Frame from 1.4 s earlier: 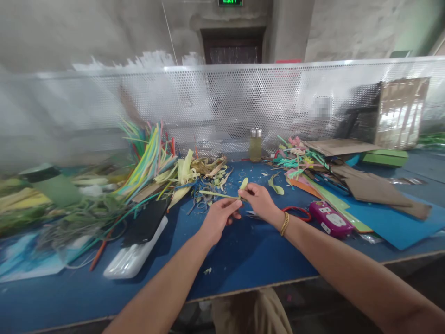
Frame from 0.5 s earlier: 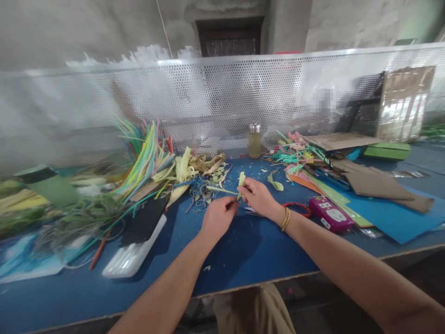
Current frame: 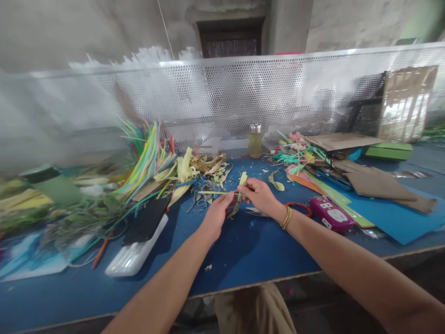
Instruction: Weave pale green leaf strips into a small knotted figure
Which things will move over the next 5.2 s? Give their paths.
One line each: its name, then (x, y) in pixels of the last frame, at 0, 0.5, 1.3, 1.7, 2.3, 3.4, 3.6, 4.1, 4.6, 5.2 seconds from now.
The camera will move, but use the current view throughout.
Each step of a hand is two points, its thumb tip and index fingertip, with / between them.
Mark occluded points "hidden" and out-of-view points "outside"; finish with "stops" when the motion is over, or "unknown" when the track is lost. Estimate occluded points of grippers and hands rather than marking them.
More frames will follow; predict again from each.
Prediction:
pale green knotted leaf strips: (238, 192) (228, 190) (231, 195) (230, 198) (232, 190) (230, 198) (229, 204) (231, 191) (229, 187) (222, 187)
left hand: (236, 193)/(242, 198) (232, 191)/(231, 193) (236, 194)/(234, 198) (234, 200)/(232, 203) (231, 192)/(236, 193) (236, 201)/(238, 202) (234, 205)/(240, 204) (231, 193)/(230, 191) (230, 194)/(229, 188) (228, 190)/(224, 188)
right hand: (238, 188)/(244, 195) (238, 192)/(236, 190) (242, 190)/(238, 194) (240, 193)/(240, 199) (242, 189)/(242, 192) (234, 200)/(234, 202) (236, 203)/(234, 208) (238, 193)/(237, 183) (243, 190)/(243, 194) (239, 193)/(237, 191)

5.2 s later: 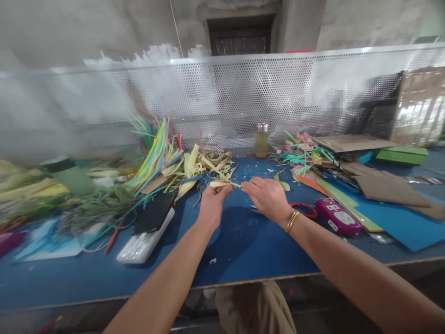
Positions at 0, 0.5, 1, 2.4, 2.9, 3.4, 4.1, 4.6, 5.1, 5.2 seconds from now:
pale green knotted leaf strips: (228, 184) (232, 185) (234, 186) (240, 189) (236, 193) (238, 196) (240, 190) (237, 195) (241, 195) (242, 195)
left hand: (234, 187)/(230, 184) (235, 187)/(232, 188) (235, 187)/(231, 188) (241, 192)/(239, 188) (237, 191)/(235, 193) (238, 195)/(238, 195) (242, 193)/(238, 191) (237, 195)/(235, 196) (246, 199)/(242, 196) (246, 199)/(242, 197)
right hand: (244, 190)/(243, 188) (241, 191)/(238, 194) (241, 192)/(237, 192) (243, 191)/(245, 193) (242, 193)/(239, 194) (241, 196)/(240, 202) (241, 190)/(246, 194) (243, 192)/(241, 197) (244, 193)/(245, 196) (245, 193)/(245, 195)

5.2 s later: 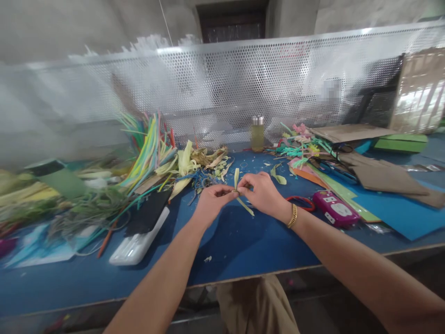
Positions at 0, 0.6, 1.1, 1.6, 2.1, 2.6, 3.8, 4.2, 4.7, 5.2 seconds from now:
right hand: (239, 188)/(240, 191) (236, 189)/(240, 188) (239, 185)/(247, 190) (236, 189)/(237, 192) (237, 195)/(231, 195) (234, 197)/(226, 198) (238, 189)/(236, 191) (239, 190)/(238, 191) (241, 192)/(239, 195) (240, 194)/(240, 195)

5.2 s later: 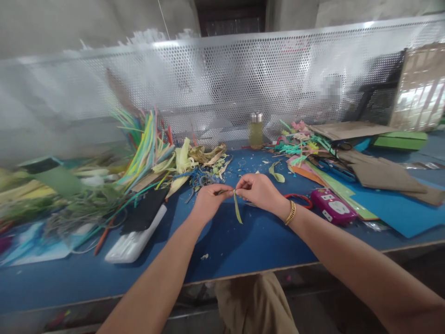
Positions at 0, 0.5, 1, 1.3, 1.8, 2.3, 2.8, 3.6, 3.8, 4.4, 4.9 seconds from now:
pale green knotted leaf strips: (234, 192) (234, 189) (233, 189) (232, 189) (233, 188) (233, 186) (235, 187) (233, 187) (233, 185) (234, 184) (235, 175)
left hand: (235, 193)/(235, 192) (234, 191)/(232, 189) (234, 191)/(232, 191) (232, 188)/(231, 189) (231, 189)/(232, 191) (230, 189)/(231, 190) (227, 186)/(228, 188) (224, 181)/(224, 184) (228, 181)/(228, 180) (234, 189)/(233, 189) (238, 183)/(239, 179)
right hand: (238, 192)/(237, 193) (239, 190)/(236, 192) (238, 190)/(236, 190) (234, 192)/(232, 187) (238, 191)/(236, 189) (238, 192)/(235, 189) (238, 189)/(240, 187) (236, 187)/(238, 185) (234, 184)/(237, 183) (236, 182)/(237, 182) (239, 178)/(241, 176)

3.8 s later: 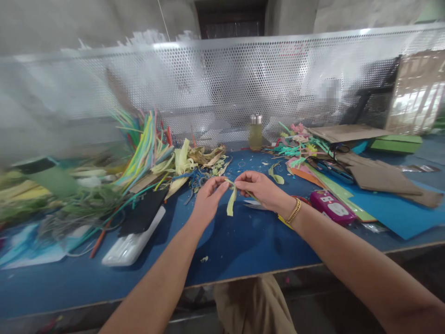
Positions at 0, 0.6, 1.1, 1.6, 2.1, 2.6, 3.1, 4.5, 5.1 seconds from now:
pale green knotted leaf strips: (233, 186) (234, 186) (235, 177) (237, 175) (233, 178) (234, 177) (235, 178) (231, 178) (240, 188)
left hand: (228, 183)/(228, 182) (234, 191)/(233, 191) (238, 184)/(239, 181) (241, 181)/(241, 177) (239, 182)/(239, 180) (236, 180)/(238, 181) (238, 181)/(238, 179) (236, 178)/(235, 179) (245, 185)/(243, 189)
right hand: (234, 185)/(237, 185) (236, 183)/(237, 183) (240, 180)/(241, 177) (241, 178)/(240, 177) (239, 180)/(237, 182) (245, 174)/(240, 174) (237, 184)/(244, 186) (236, 182)/(244, 193) (239, 177)/(246, 184)

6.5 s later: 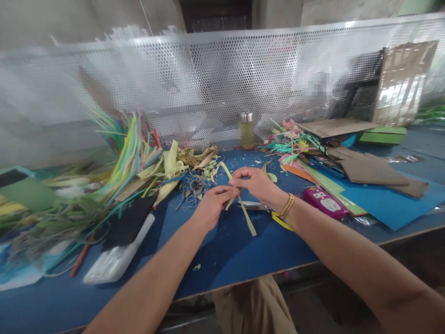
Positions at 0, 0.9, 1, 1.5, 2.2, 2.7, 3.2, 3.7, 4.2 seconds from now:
pale green knotted leaf strips: (236, 190) (227, 182) (228, 182) (220, 186) (224, 181) (223, 183) (226, 181) (230, 187) (228, 189)
left hand: (240, 192)/(237, 192) (229, 183)/(227, 184) (228, 183)/(228, 183) (231, 189)/(227, 187) (228, 184)/(226, 177) (226, 185)/(227, 182) (227, 185)/(226, 177) (230, 188)/(226, 186) (232, 187)/(230, 193)
right hand: (230, 182)/(233, 184) (232, 188)/(243, 194) (233, 190)/(240, 195) (235, 189)/(239, 196) (228, 188)/(237, 190) (230, 188)/(236, 197) (232, 189)/(238, 197) (231, 177)/(236, 186) (229, 181)/(236, 187)

